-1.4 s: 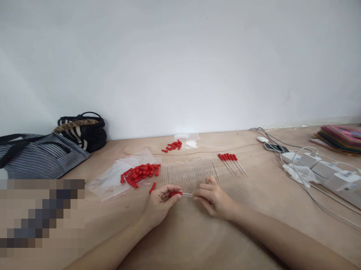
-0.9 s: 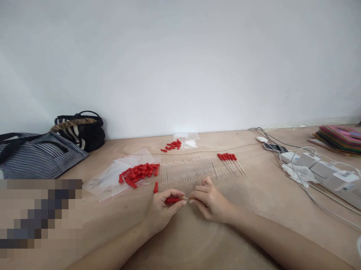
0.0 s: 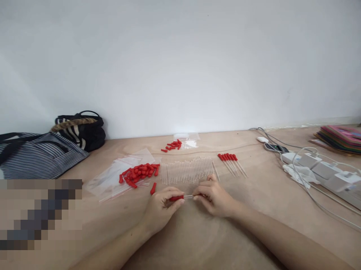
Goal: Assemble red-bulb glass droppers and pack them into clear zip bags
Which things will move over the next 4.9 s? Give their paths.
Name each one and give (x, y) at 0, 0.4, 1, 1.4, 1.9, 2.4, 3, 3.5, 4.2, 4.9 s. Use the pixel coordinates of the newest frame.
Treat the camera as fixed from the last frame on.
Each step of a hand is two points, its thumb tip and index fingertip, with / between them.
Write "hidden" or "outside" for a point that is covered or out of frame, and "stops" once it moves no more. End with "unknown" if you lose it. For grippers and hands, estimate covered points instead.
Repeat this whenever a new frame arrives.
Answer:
red rubber bulb: (177, 198) (218, 159) stops
clear glass dropper tube: (193, 196) (225, 169) stops
red rubber bulb: (153, 188) (153, 187) (162, 185) (172, 194) (170, 191) (170, 192) (173, 198) (174, 197) (171, 198) (215, 157)
clear glass dropper tube: hidden hidden hidden (217, 170) (190, 187) (187, 195) (190, 195) (190, 192) (189, 194) (222, 167)
left hand: (182, 200)/(186, 195) (159, 186)/(156, 184) (161, 185)/(164, 178) (175, 194)/(177, 193) (177, 193)/(178, 190) (176, 193)/(178, 190) (177, 199)/(182, 197) (180, 200)/(181, 194) (181, 199)/(179, 198) (170, 191)/(170, 184)
right hand: (197, 197)/(196, 200) (225, 165)/(226, 171) (217, 167)/(220, 171) (220, 165)/(222, 167) (196, 189)/(188, 187) (192, 197)/(186, 199) (201, 195)/(191, 197) (196, 192)/(189, 193) (194, 194)/(187, 196) (222, 164)/(222, 169)

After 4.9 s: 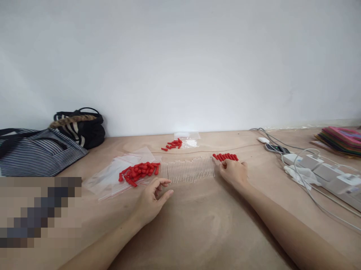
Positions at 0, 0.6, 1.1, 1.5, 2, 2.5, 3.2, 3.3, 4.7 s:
red rubber bulb: hidden hidden hidden (147, 174) (178, 195) (178, 193) (176, 190) (176, 190) (176, 194)
clear glass dropper tube: hidden hidden hidden (213, 168) (199, 189) (197, 191) (191, 193) stops
left hand: (170, 191)/(170, 183) (156, 180)/(151, 175) (152, 171)/(148, 169) (151, 173)/(151, 172) (176, 202)/(180, 194) (181, 195)/(184, 196) (180, 191)/(180, 190) (181, 192)/(179, 190) (184, 197)/(182, 195)
right hand: (222, 164)/(222, 169) (213, 164)/(216, 167) (213, 167)/(216, 172) (214, 165)/(215, 172) (205, 191)/(208, 193) (199, 192)/(198, 192) (196, 196)/(191, 198) stops

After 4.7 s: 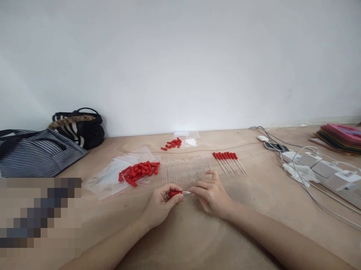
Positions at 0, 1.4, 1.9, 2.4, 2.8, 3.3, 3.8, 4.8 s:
red rubber bulb: (175, 194) (213, 158) stops
clear glass dropper tube: (191, 193) hidden hidden (220, 168) stops
red rubber bulb: hidden hidden (158, 178) (174, 193) (175, 191) (176, 188) (175, 190) (175, 197)
clear glass dropper tube: hidden hidden (209, 168) (196, 190) (195, 190) (192, 189) (191, 190) (193, 195)
left hand: (184, 196)/(182, 194) (151, 178)/(149, 176) (158, 178)/(159, 180) (175, 194)/(178, 194) (176, 192)/(177, 193) (178, 190)/(178, 190) (178, 192)/(179, 190) (181, 199)/(182, 197)
right hand: (195, 193)/(190, 196) (214, 168)/(215, 173) (211, 168)/(212, 173) (205, 191)/(208, 190) (198, 188)/(200, 190) (198, 189)/(195, 190) (198, 192)/(193, 195) (202, 195)/(192, 197)

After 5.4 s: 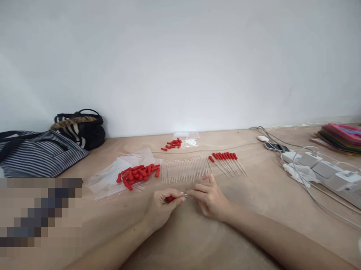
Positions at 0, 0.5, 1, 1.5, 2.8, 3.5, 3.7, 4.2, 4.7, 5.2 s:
red rubber bulb: (172, 199) (209, 159) stops
clear glass dropper tube: (190, 195) (217, 168) hidden hidden hidden (217, 167) stops
red rubber bulb: hidden hidden hidden hidden (175, 199) (173, 187) (173, 187) (171, 184) (171, 190) (174, 197)
clear glass dropper tube: hidden hidden hidden hidden (208, 168) (192, 180) (190, 182) (187, 185) (188, 189) (190, 194)
left hand: (183, 199)/(183, 199) (153, 177)/(151, 174) (152, 177)/(150, 173) (153, 176)/(151, 175) (176, 202)/(176, 201) (177, 190)/(178, 188) (178, 191)/(177, 187) (177, 189)/(177, 187) (179, 190)/(179, 186) (180, 199)/(184, 196)
right hand: (198, 196)/(188, 198) (219, 167)/(219, 171) (219, 164)/(221, 168) (214, 163)/(216, 168) (212, 166)/(215, 170) (200, 182)/(195, 180) (197, 186)/(189, 183) (196, 190)/(186, 186) (192, 194)/(185, 192) (202, 194)/(190, 196)

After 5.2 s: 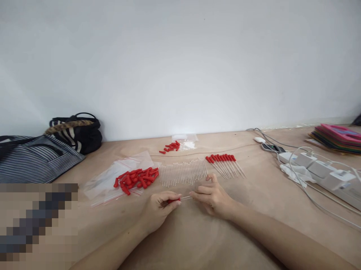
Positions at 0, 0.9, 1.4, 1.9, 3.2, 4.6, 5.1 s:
red rubber bulb: (173, 200) (174, 198) (206, 161) stops
clear glass dropper tube: (190, 197) (190, 195) (214, 169) hidden (215, 169) stops
red rubber bulb: hidden hidden hidden hidden (165, 187) (175, 194) (172, 198)
clear glass dropper tube: hidden hidden hidden hidden (197, 186) (191, 196) (189, 199)
left hand: (179, 203)/(184, 199) (179, 201)/(181, 198) (155, 183)/(154, 181) (151, 181)/(149, 182) (168, 190)/(168, 189) (177, 196)/(178, 195) (180, 199)/(179, 196)
right hand: (201, 197)/(189, 200) (195, 195)/(189, 197) (215, 168)/(216, 174) (215, 166)/(215, 168) (207, 189)/(207, 190) (195, 201)/(190, 199) (194, 205)/(188, 203)

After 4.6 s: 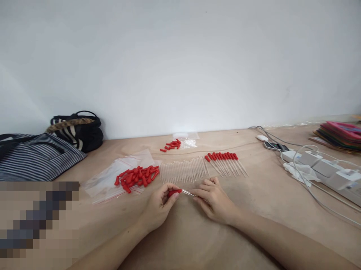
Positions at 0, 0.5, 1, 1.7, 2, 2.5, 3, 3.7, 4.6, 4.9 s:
red rubber bulb: (175, 192) (173, 196) (174, 198) (173, 200) (175, 195) (183, 177) (208, 158) stops
clear glass dropper tube: (191, 194) (189, 197) (191, 196) (189, 195) (191, 193) (198, 180) (215, 167) hidden hidden (215, 169)
clear glass dropper tube: hidden hidden hidden hidden hidden hidden hidden hidden (200, 180) (199, 196)
left hand: (178, 194)/(179, 193) (180, 197)/(180, 194) (182, 201)/(182, 198) (180, 201)/(182, 199) (180, 199)/(181, 191) (176, 196)/(173, 178) (161, 180)/(161, 180) (152, 181)/(147, 180) (155, 174)/(152, 178) (173, 195)/(167, 202)
right hand: (195, 199)/(190, 198) (195, 204)/(188, 201) (198, 198)/(190, 196) (195, 194)/(191, 198) (194, 192)/(193, 194) (201, 182)/(200, 185) (218, 163)/(218, 168) (209, 165)/(212, 169) (211, 181)/(210, 183) (207, 195)/(209, 195)

